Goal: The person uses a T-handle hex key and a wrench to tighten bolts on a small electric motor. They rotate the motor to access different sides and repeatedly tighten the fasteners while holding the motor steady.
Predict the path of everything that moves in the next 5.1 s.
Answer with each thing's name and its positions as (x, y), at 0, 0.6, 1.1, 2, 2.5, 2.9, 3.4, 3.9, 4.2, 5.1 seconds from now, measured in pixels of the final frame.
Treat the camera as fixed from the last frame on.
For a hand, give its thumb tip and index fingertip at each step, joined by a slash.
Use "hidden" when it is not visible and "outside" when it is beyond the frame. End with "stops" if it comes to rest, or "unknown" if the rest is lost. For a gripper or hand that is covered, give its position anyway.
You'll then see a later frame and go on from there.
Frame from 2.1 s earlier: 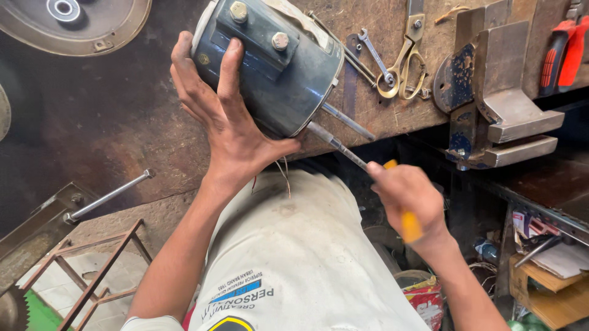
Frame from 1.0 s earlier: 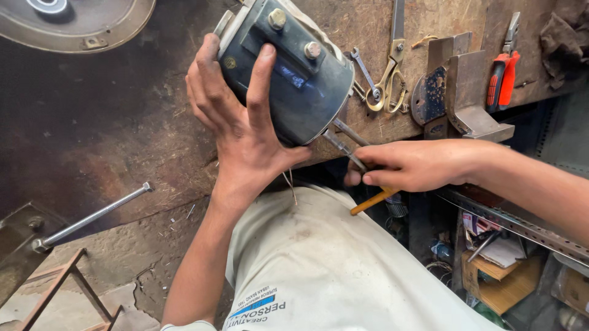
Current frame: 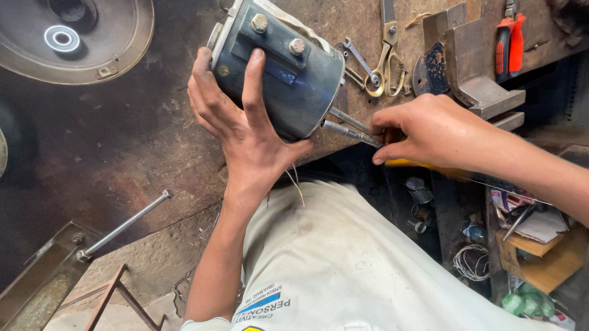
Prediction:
small blue-grey electric motor: (279, 66) (282, 72) (277, 74) (289, 70) (292, 65) (298, 72) (296, 74) (299, 78) (295, 77) (285, 67)
yellow T-handle socket wrench: (398, 152) (387, 158) (397, 159) (403, 67) (403, 67) (403, 67) (403, 67) (403, 67) (398, 73) (463, 96)
left hand: (312, 141)/(257, 74) (312, 144)/(261, 66) (310, 150)/(257, 68) (311, 151)/(229, 67) (240, 77)/(221, 56) (239, 74)/(228, 60) (237, 77)/(227, 59) (239, 80)/(234, 63) (258, 89)/(223, 54) (276, 109)/(220, 59)
right hand: (379, 161)/(381, 142) (366, 165)/(367, 148) (380, 165)/(373, 140) (368, 109)/(369, 103) (339, 129)/(350, 116) (356, 70)/(359, 54) (342, 130)/(356, 114) (349, 134)/(357, 122) (380, 88)/(385, 73) (458, 142)/(452, 128)

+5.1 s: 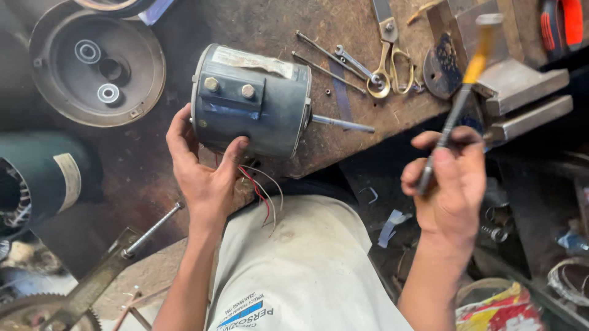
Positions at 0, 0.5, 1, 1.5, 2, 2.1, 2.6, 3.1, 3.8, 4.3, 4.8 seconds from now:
small blue-grey electric motor: (251, 101) (261, 103) (273, 101) (276, 97) (274, 103) (273, 101) (275, 105) (277, 108) (274, 105) (257, 111) (219, 133)
yellow T-handle socket wrench: (460, 99) (368, 191) (387, 180) (361, 173) (402, 178) (405, 180) (361, 184) (404, 190) (400, 182) (428, 75) (390, 62)
long thin through-bolt: hidden hidden hidden hidden hidden hidden (220, 121) (219, 124) (215, 119) (196, 127) hidden
left hand: (246, 141)/(190, 108) (261, 151)/(192, 109) (310, 160)/(243, 110) (311, 159)/(245, 105) (309, 156)/(253, 103) (311, 152)/(253, 102) (262, 131)/(219, 102) (222, 127)/(217, 119) (218, 118)/(215, 114) (196, 131)/(198, 124) (160, 160)/(170, 151)
right hand: (460, 155)/(455, 136) (363, 216)/(348, 215) (384, 198)/(362, 212) (377, 192)/(356, 208) (397, 191)/(373, 204) (401, 195)/(378, 206) (379, 199)/(357, 218) (382, 205)/(360, 224) (396, 196)/(373, 208) (423, 110)/(428, 95) (378, 123)/(383, 94)

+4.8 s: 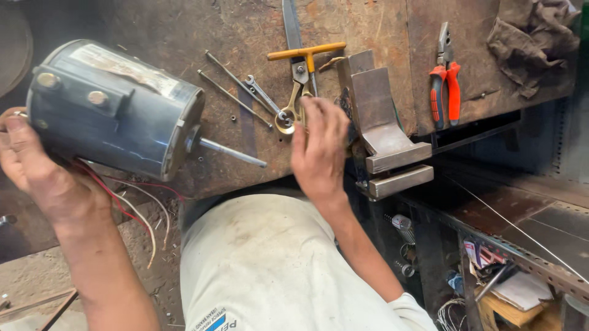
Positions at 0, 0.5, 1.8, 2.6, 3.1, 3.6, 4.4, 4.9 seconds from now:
small blue-grey electric motor: (116, 110) (122, 150) (109, 113) (139, 134) stops
yellow T-handle socket wrench: (313, 81) (313, 81) (313, 81) (313, 81) (306, 65) (366, 80) (219, 179) (233, 171)
small silver open-end spanner: (266, 98) (266, 98) (146, 173) (126, 202) hidden hidden hidden hidden
left hand: (17, 126)/(38, 118) (68, 208)/(76, 200) (67, 161)/(45, 134) (115, 196)/(97, 183) (111, 195)/(118, 181) (119, 193)/(128, 181) (127, 194)/(124, 186) (127, 200)/(124, 190)
right hand: (293, 124)/(298, 97) (170, 111)/(175, 97) (147, 169)/(151, 158) (141, 184)/(133, 176) (310, 93)/(318, 76) (360, 97)/(356, 92) (224, 192)/(218, 200) (231, 191)/(223, 201)

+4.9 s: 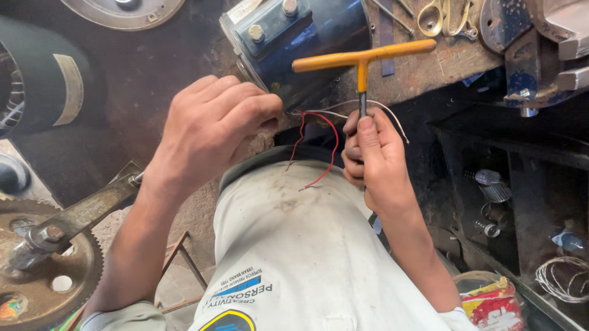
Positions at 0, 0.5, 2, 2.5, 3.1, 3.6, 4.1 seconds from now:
small blue-grey electric motor: (298, 44) (298, 44) (298, 44) (298, 44) (318, 76) (307, 59) (331, 87)
yellow T-handle socket wrench: (363, 101) (532, 8) outside (509, 218) stops
small silver open-end spanner: hidden hidden hidden (380, 147) (449, 9) outside outside
long thin through-bolt: hidden (257, 118) hidden (436, 14) stops
left hand: (267, 122)/(273, 106) (257, 146)/(233, 125) (349, 121)/(369, 113) (441, 182)/(483, 174) (316, 142)/(262, 125) (332, 137)/(264, 121) (353, 161)/(271, 136)
right hand: (360, 124)/(348, 136) (507, 31)/(502, 28) outside (402, 152)/(386, 153) (407, 82)/outside outside (404, 30)/(376, 10)

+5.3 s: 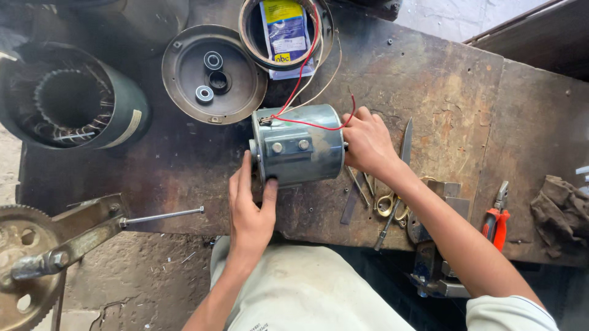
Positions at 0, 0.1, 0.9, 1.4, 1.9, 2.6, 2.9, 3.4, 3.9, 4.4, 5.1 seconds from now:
small blue-grey electric motor: (298, 145) (299, 144) (308, 138) (308, 143) (304, 121) (299, 116) (299, 116) (299, 116) (299, 116) (299, 116) (296, 133)
yellow T-handle socket wrench: (394, 210) (394, 210) (394, 210) (394, 210) (394, 210) (394, 210) (427, 146) (414, 168) (463, 215) (426, 219) (391, 190)
small silver open-end spanner: hidden hidden (359, 133) (360, 153) (361, 181) stops
left hand: (271, 180)/(248, 154) (275, 184)/(253, 154) (270, 165)/(264, 127) (268, 144)/(270, 112) (326, 176)/(274, 96) (307, 215)/(312, 194) (330, 216)/(334, 176) (324, 214)/(331, 192) (386, 237)/(410, 207) (352, 209)/(378, 176) (298, 138)/(256, 99)
right hand: (337, 149)/(338, 137) (338, 151)/(339, 138) (351, 150)/(352, 144) (348, 166)/(350, 159) (356, 202)/(351, 196) (370, 196)/(375, 187) (382, 182)/(394, 174) (380, 177)/(390, 175) (416, 234)/(426, 227) (384, 239)/(369, 227) (384, 213)/(377, 206)

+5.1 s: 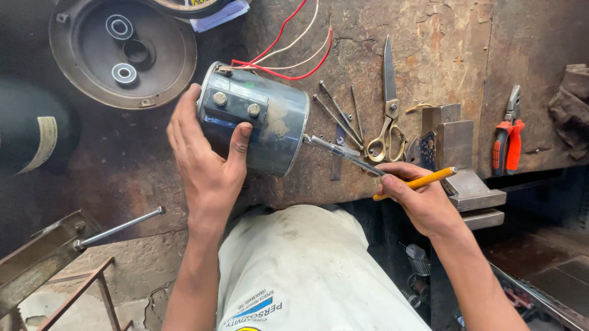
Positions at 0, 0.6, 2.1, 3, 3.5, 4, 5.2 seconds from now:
yellow T-handle socket wrench: (382, 175) (385, 171) (371, 167) (395, 124) (384, 144) stops
left hand: (256, 128)/(188, 88) (249, 129)/(189, 100) (250, 131)/(192, 101) (256, 132)/(183, 101) (290, 162)/(179, 103) (290, 163)/(186, 100) (289, 158)/(180, 99)
right hand: (385, 180)/(376, 171) (382, 172)/(372, 156) (361, 180)/(364, 169) (390, 134)/(392, 123) (326, 145)/(324, 132) (302, 147)/(310, 139) (301, 143)/(301, 134)

